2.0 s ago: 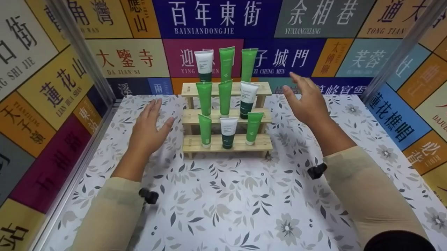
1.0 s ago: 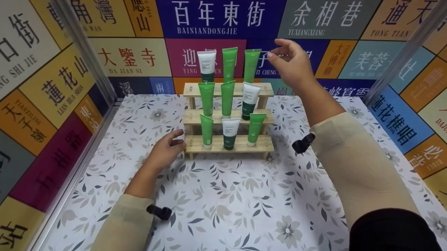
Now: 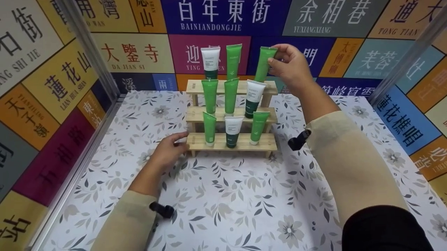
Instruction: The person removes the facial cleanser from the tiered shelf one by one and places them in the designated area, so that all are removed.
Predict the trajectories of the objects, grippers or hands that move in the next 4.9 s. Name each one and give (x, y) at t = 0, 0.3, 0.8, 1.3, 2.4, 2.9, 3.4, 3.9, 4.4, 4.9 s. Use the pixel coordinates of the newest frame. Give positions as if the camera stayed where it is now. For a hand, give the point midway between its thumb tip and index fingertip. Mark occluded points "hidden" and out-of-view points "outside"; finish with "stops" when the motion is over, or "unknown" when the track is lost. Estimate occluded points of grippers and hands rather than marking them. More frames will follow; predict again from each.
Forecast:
light green cleanser tube: (264, 64) (279, 67) (293, 79) (291, 109) (285, 124) stops
right hand: (273, 52) (289, 51) (305, 65) (304, 95) (292, 110) (296, 109) (301, 101) (303, 89) (294, 74) (277, 60)

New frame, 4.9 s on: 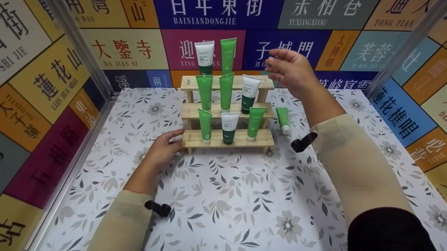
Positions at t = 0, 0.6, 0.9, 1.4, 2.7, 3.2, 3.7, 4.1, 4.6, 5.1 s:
light green cleanser tube: (228, 56) (228, 56) (228, 56) (229, 56) (291, 67) (302, 88) (304, 108) (301, 116) (300, 120) (302, 121)
right hand: (273, 54) (248, 39) (243, 39) (238, 48) (305, 53) (315, 73) (313, 90) (308, 99) (306, 103) (310, 105)

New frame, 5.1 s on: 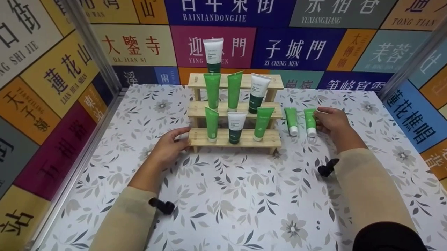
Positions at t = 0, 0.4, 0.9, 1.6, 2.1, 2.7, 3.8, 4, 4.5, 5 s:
white and dark green cleanser tube: (214, 55) (214, 55) (214, 55) (214, 55) (214, 55) (214, 55) (214, 55) (214, 55) (214, 56) (223, 55)
right hand: (320, 107) (324, 104) (321, 95) (310, 82) (299, 69) (281, 52) (241, 36) (234, 37) (226, 41) (235, 38)

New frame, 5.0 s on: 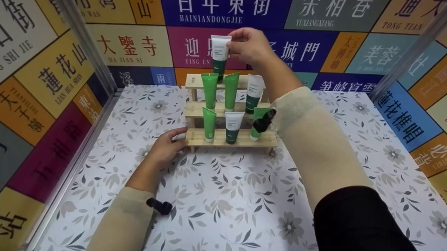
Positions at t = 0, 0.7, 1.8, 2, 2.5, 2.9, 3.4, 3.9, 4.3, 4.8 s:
white and dark green cleanser tube: (220, 56) (272, 62) (324, 99) (328, 106) (327, 117) (327, 122) stops
right hand: (232, 39) (287, 45) (338, 79) (341, 87) (338, 98) (336, 105) (333, 108) (338, 109) (333, 103) (317, 100)

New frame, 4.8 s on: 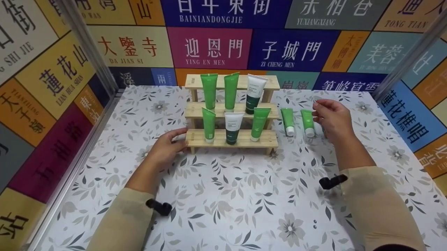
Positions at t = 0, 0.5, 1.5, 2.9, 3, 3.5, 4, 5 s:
white and dark green cleanser tube: (254, 93) (254, 93) (254, 93) (280, 94) (285, 95) (310, 103) (332, 108) (353, 122)
right hand: (318, 99) (297, 98) (278, 85) (293, 81) (298, 82) (323, 89) (346, 93) (364, 107)

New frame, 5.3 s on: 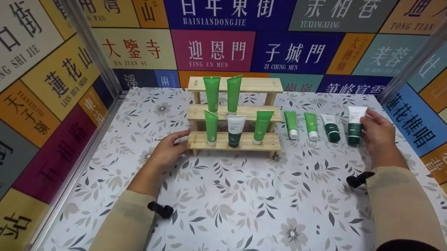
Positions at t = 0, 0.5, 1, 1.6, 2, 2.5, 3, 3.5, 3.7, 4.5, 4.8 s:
right hand: (367, 110) (361, 113) (363, 115) (354, 103) (341, 99) (321, 98) (294, 94) (277, 84) (270, 81) (246, 78) (250, 80)

